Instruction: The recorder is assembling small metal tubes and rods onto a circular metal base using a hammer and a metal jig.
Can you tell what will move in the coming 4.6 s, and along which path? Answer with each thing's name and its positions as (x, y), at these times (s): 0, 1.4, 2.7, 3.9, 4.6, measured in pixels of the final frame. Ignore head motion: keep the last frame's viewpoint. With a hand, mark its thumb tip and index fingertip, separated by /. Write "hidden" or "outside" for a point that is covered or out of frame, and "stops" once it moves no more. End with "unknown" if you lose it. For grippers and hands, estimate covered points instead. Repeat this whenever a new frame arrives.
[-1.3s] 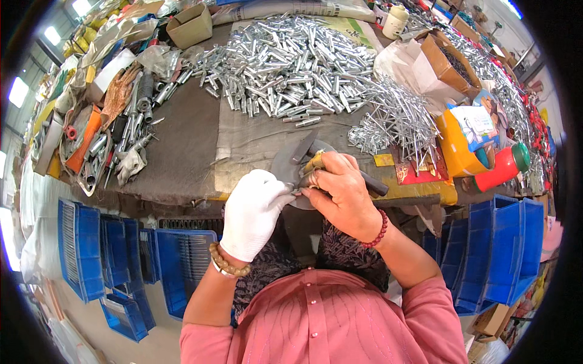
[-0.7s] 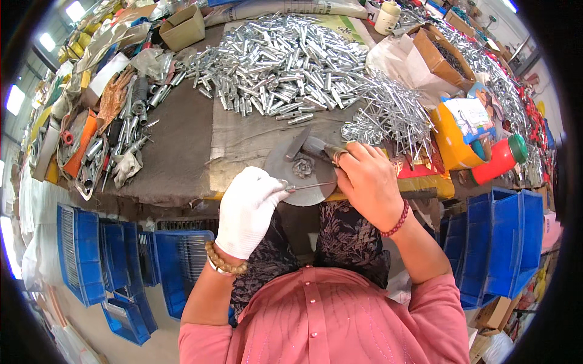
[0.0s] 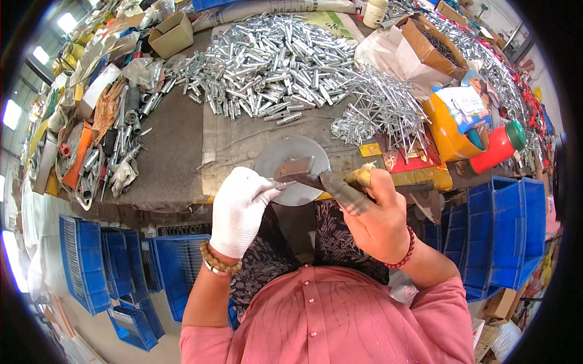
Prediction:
hammer with dark handle: (314, 180) (313, 159) stops
small metal jig tool with yellowish grip: (343, 192) (307, 219) (310, 191) hidden hidden
short silver metal tube: (278, 186) (236, 203) hidden hidden hidden
thin silver metal rod: (291, 183) (263, 238) hidden hidden hidden
left hand: (272, 194)/(272, 187) (244, 218)/(222, 195) (160, 200)/(155, 194) (254, 190)/(255, 173) (263, 182)/(261, 174)
right hand: (339, 201)/(331, 192) (306, 239)/(305, 221) (311, 202)/(309, 193) (363, 132)/(366, 132) (351, 123)/(352, 123)

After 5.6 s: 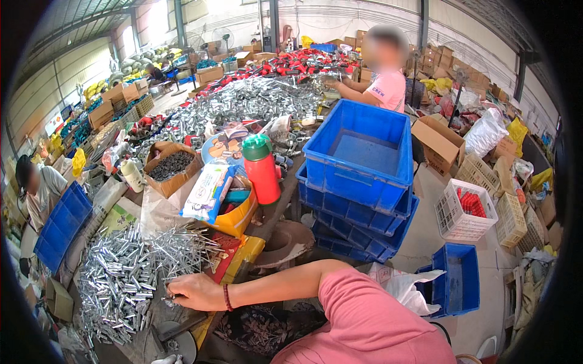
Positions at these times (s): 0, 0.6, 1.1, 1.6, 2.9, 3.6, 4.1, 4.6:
hammer with dark handle: (179, 329) (179, 329) (179, 329) (179, 329) (179, 329) (179, 329) (178, 328) (190, 345)
small metal jig tool with yellowish grip: (177, 296) (184, 323) (191, 346) (185, 343) (167, 355) (170, 353) (174, 323) (196, 335)
left hand: (178, 363)/(175, 359) (187, 362)/(182, 360) stops
right hand: (177, 301)/(176, 293) (202, 342)/(204, 341) (199, 344)/(199, 343) (197, 346)/(197, 346) (183, 357)/(173, 356) (189, 357)/(174, 357) (189, 326)/(181, 324) (205, 335)/(194, 335)

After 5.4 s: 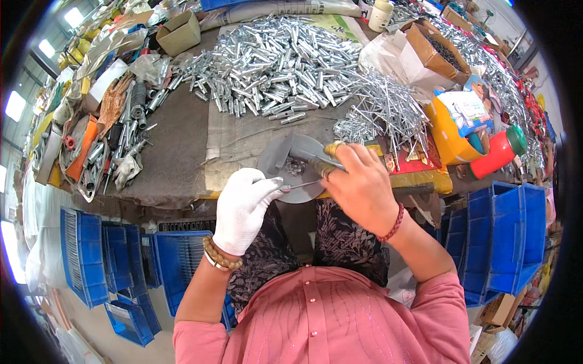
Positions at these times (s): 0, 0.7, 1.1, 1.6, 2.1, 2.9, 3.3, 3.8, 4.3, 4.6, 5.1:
small metal jig tool with yellowish grip: (324, 165) (310, 223) (332, 185) (341, 174) (322, 188) (342, 199) (391, 141) (383, 135) (375, 130) (326, 158) (318, 179)
short silver metal tube: (283, 189) (283, 196) (211, 211) hidden hidden hidden hidden hidden hidden hidden hidden
thin silver metal rod: (305, 184) (297, 222) (240, 233) (213, 285) hidden hidden hidden hidden hidden hidden hidden
short silver metal tube: hidden hidden hidden hidden hidden hidden (286, 120) (277, 179) (277, 182) stops
left hand: (276, 194)/(278, 184) (279, 212)/(263, 184) (217, 223)/(203, 208) (201, 282)/(198, 281) (174, 268)/(174, 267) (296, 124)/(293, 115) (284, 127)/(279, 120) (278, 189)/(273, 178) (278, 191)/(274, 179) stops
right hand: (329, 182)/(330, 176) (303, 238)/(309, 232) (329, 203)/(323, 188) (342, 186)/(334, 176) (324, 198)/(319, 193) (341, 211)/(339, 208) (387, 147)/(394, 144) (388, 124)/(386, 123) (364, 141)/(371, 136) (318, 175)/(324, 168) (327, 188)/(327, 186)

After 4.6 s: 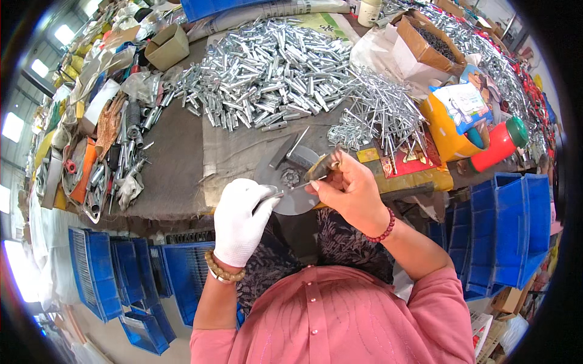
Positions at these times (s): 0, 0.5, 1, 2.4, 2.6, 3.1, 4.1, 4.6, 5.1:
hammer with dark handle: (304, 162) (304, 162) (304, 162) (304, 162) (304, 162) (304, 162) (313, 162) (305, 189) (322, 175)
small metal jig tool with yellowish grip: (320, 167) (313, 188) (310, 190) (356, 151) (355, 149) (288, 182) (319, 157) (328, 192) (362, 194)
thin silver metal rod: (299, 187) (296, 194) (294, 195) (304, 192) (303, 192) (303, 191) (303, 190) (288, 193) (301, 189)
right hand: (313, 185)/(319, 178) (324, 197)/(323, 195) (321, 198)/(321, 198) (351, 154)/(358, 147) (352, 152)/(359, 145) (291, 196)/(291, 186) (333, 175)/(329, 165) (336, 205)/(337, 202) (345, 204)/(335, 192)

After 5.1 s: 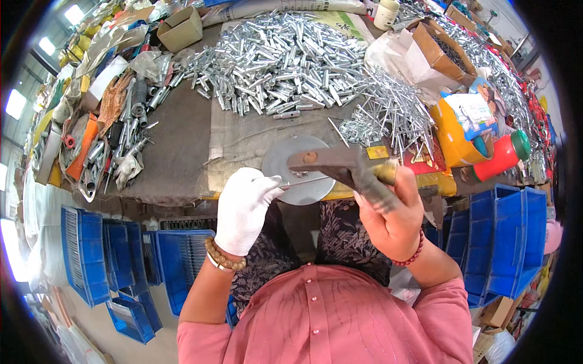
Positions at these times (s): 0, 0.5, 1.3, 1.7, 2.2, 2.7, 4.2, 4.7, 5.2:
hammer with dark handle: (335, 166) (320, 159) (317, 155) stops
small metal jig tool with yellowish grip: (373, 188) (332, 159) (315, 222) (303, 216) (345, 164) (348, 171) (344, 145) (319, 180) (308, 179)
short silver metal tube: (283, 186) (283, 187) (287, 194) (253, 201) hidden hidden hidden hidden hidden
thin silver metal rod: (309, 181) (310, 179) (301, 221) (276, 236) (215, 288) hidden hidden hidden hidden
short silver metal tube: hidden hidden hidden hidden hidden hidden (284, 133) (280, 189) (284, 187)
thin silver metal rod: (339, 133) (339, 133) (339, 133) hidden hidden hidden (335, 165) (307, 184) (301, 182)
left hand: (277, 192)/(277, 182) (276, 193)/(278, 184) (279, 210)/(261, 183) (258, 216)/(237, 194) (200, 286)/(195, 286) (202, 275)/(200, 277) (278, 139)/(272, 132) (278, 195)/(276, 186) (279, 193)/(277, 186)
right hand: (355, 197)/(347, 183) (338, 178)/(337, 169) (308, 239)/(314, 231) (304, 236)/(303, 222) (346, 176)/(341, 166) (346, 183)/(343, 176) (335, 166)/(339, 146) (326, 188)/(327, 188) (321, 194)/(325, 193)

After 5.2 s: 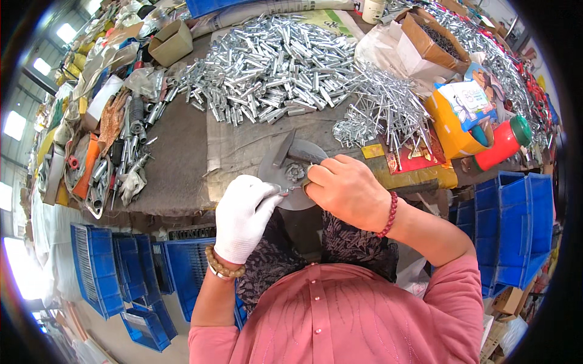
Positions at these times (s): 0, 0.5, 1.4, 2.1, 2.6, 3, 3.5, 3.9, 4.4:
hammer with dark handle: (305, 157) (305, 157) (305, 157) (305, 157) (305, 157) (319, 161) (317, 182) (320, 175) (324, 166)
small metal jig tool with yellowish grip: (305, 183) (305, 186) (349, 140) (291, 175) (288, 181) (328, 151) (343, 186) (339, 167) (323, 211)
thin silver metal rod: (295, 188) (296, 191) (310, 189) hidden hidden (313, 187) (308, 190) (311, 190) (307, 213)
right hand: (319, 197)/(323, 196) (318, 193)/(322, 193) (351, 149)/(353, 142) (296, 190)/(298, 185) (299, 197)/(296, 190) (338, 175)/(334, 160) (344, 199)/(329, 185) (338, 189)/(333, 174) (322, 222)/(328, 213)

